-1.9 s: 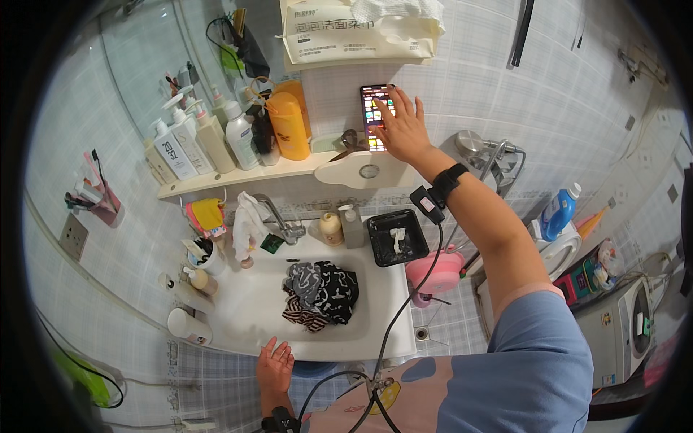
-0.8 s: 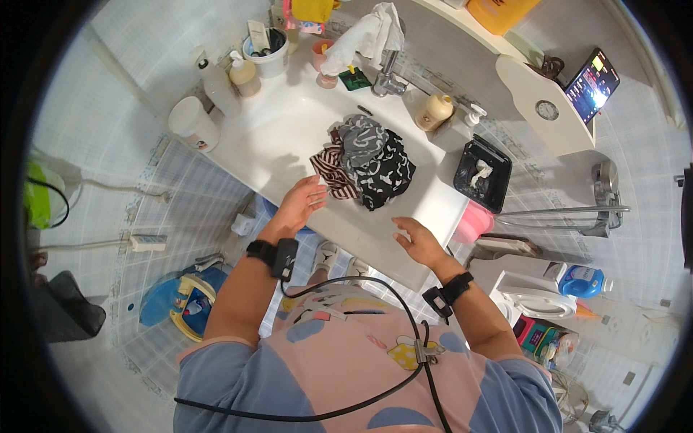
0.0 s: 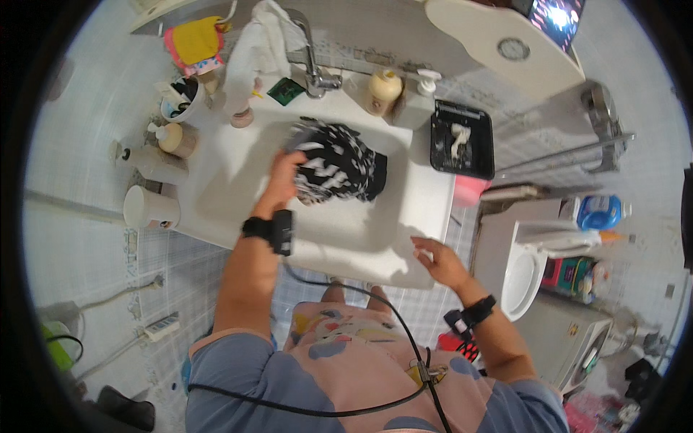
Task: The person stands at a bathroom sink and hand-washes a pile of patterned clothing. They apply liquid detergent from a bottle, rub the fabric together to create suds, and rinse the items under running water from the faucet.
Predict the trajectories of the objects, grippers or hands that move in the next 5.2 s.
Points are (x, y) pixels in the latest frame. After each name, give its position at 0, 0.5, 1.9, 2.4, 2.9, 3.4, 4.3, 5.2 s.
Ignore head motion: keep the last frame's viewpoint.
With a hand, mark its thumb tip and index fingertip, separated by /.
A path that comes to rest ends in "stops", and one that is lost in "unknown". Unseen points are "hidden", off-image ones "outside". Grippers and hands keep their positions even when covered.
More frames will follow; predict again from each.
black garment with white letters: (330, 160) (258, 192) (302, 183) (303, 149) (250, 164) (213, 169) stops
maroon striped garment: (311, 197) hidden hidden (297, 239) (297, 239) (329, 194) (317, 219) (260, 217)
left hand: (303, 157)/(311, 148) (215, 182)/(213, 167) (248, 201)/(250, 192) (192, 179)/(204, 170) (214, 179)/(208, 175) (333, 193)/(333, 179) (250, 184)/(254, 179) (210, 221)/(219, 168)
right hand: (418, 255)/(417, 240) (418, 250)/(416, 237) (354, 141)/(329, 117) (489, 31)/(453, 7) (380, 185)/(381, 178) (383, 223)/(380, 216) (412, 152)/(405, 146) (345, 224)/(332, 168)

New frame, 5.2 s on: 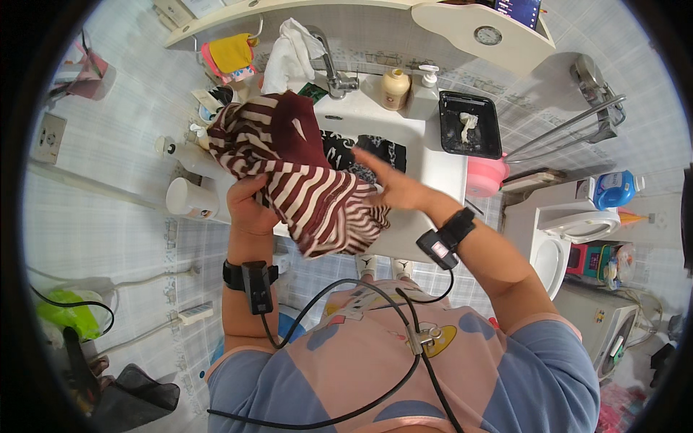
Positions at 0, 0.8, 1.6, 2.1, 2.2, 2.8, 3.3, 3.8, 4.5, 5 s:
maroon striped garment: (298, 179) (263, 156) (302, 159) stops
left hand: (257, 182)/(266, 143) (219, 175)/(207, 158) (290, 195)/(290, 188) (293, 211)/(292, 205) (293, 213)/(293, 206) (294, 220)/(293, 211) (294, 222)/(294, 213) (300, 220)/(299, 212) (307, 223)/(307, 215) (313, 229)/(313, 223)
right hand: (368, 199)/(355, 150) (327, 158)/(323, 127) (516, 62)/(520, 39) (522, 45)/(531, 21) (520, 43)/(528, 19) (514, 35)/(523, 11) (502, 24)/(510, 1) (518, 40)/(526, 19) (515, 63)/(521, 39) (441, 189)/(435, 174)

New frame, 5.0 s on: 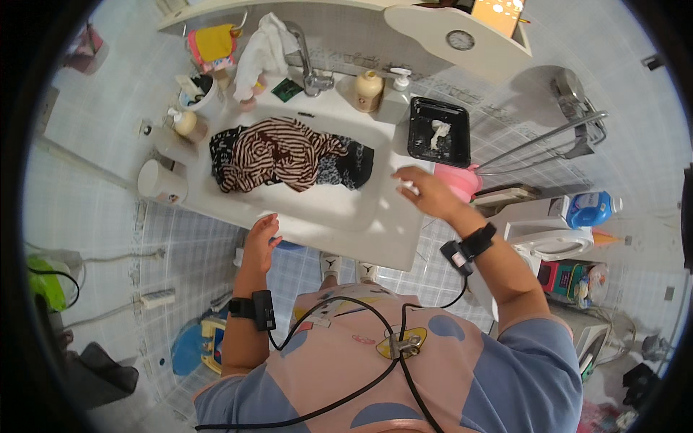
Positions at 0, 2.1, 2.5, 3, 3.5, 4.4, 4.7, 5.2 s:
white cylindrical container: (162, 183) (162, 183) (165, 187) (170, 185) (265, 202) (438, 178) (443, 174) (458, 167)
left hand: (272, 222)/(274, 216) (254, 238)/(234, 234) (170, 188)/(150, 159) (168, 189)/(157, 160) (258, 222)/(283, 177) (416, 198)/(432, 159) (421, 194)/(431, 154) (421, 188)/(421, 144)
right hand: (402, 192)/(397, 177) (382, 185)/(373, 187) (341, 193)/(337, 193) (293, 197)/(293, 190) (273, 239)/(288, 166) (394, 198)/(422, 160) (395, 197)/(422, 160) (452, 152)/(452, 147)

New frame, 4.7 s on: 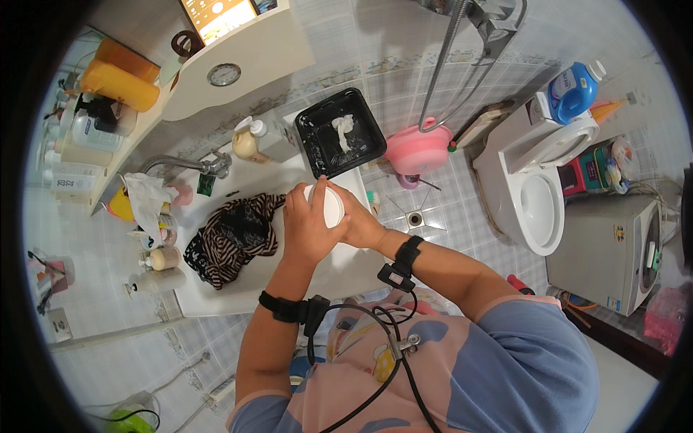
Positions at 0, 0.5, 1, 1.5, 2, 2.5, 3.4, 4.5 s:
white cylindrical container: (327, 207) (304, 216) (264, 232) (264, 232) (269, 237) (263, 239) (273, 226) (316, 135)
small black memory card: hidden hidden hidden hidden hidden hidden (355, 165) (377, 170)
left hand: (343, 220)/(323, 178) (331, 220)/(301, 181) (263, 246)/(242, 224) (279, 239)/(261, 216) (292, 234)/(270, 213) (298, 245)/(284, 224) (281, 236)/(260, 197) (315, 148)/(306, 102)
right hand: (327, 234)/(328, 182) (368, 143)/(366, 136) (361, 142)/(361, 136) (334, 156)/(328, 146) (358, 142)/(357, 137) (349, 141)/(349, 129) (353, 172)/(333, 161) (384, 172)/(373, 160)

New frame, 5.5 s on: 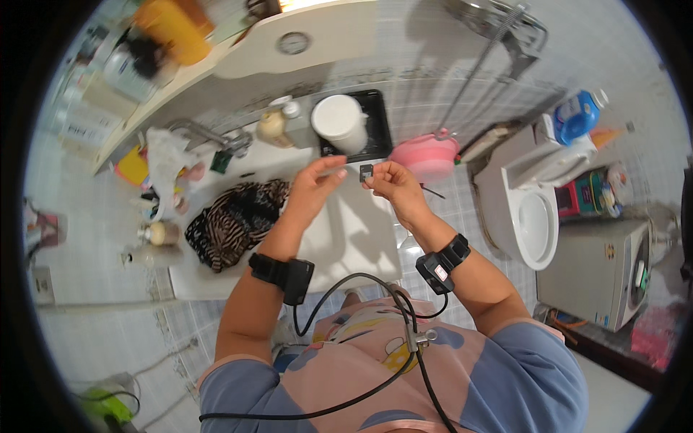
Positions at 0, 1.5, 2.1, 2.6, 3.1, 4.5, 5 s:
small black memory card: (366, 172) hidden (212, 221) (234, 219) (255, 214) (215, 79) (216, 86)
chrome faucet handle: (243, 141) (265, 130) (249, 132) (239, 142) stops
left hand: (342, 174)/(343, 159) (218, 204)/(219, 196) (207, 210)/(215, 209) (212, 211)/(228, 200) (224, 207)/(248, 195) (217, 236)/(242, 226) (216, 238)/(239, 229)
right hand: (369, 181)/(370, 173) (269, 121)/(277, 123) (253, 138)/(263, 125) (254, 213)/(248, 202) (265, 221)/(262, 210) (198, 99)/(203, 99) (200, 105)/(202, 105)

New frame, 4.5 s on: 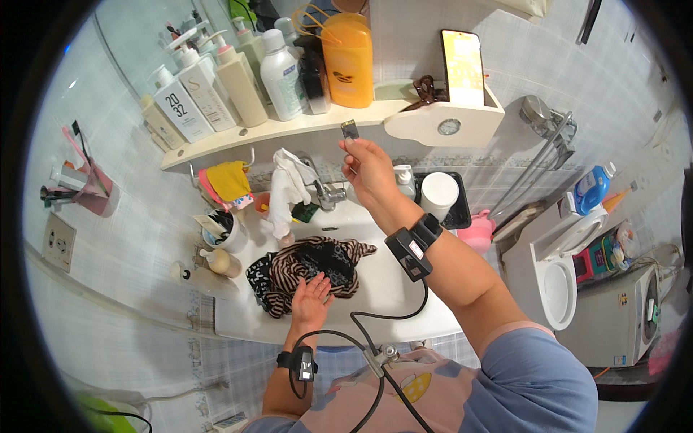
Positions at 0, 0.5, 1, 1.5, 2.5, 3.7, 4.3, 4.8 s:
maroon striped garment: (292, 271) (292, 271) (292, 271) (292, 271) (292, 271) (292, 271) (292, 279) (304, 283)
small black memory card: (350, 130) (345, 136) (342, 183) (351, 222) (360, 230) (346, 118) stops
left hand: (301, 279)/(324, 275) (296, 282)/(318, 278) (315, 254)/(322, 255) (342, 220)/(341, 222) (342, 225)/(346, 227) (314, 267)/(316, 265) (317, 281)/(298, 260) (351, 299)/(337, 304)
right hand: (351, 142)/(353, 144) (346, 147)/(346, 149) (347, 193)/(348, 197) (356, 231)/(356, 232) (366, 237)/(365, 242) (364, 202)/(367, 206) (422, 294)/(422, 296) (406, 293)/(405, 293)

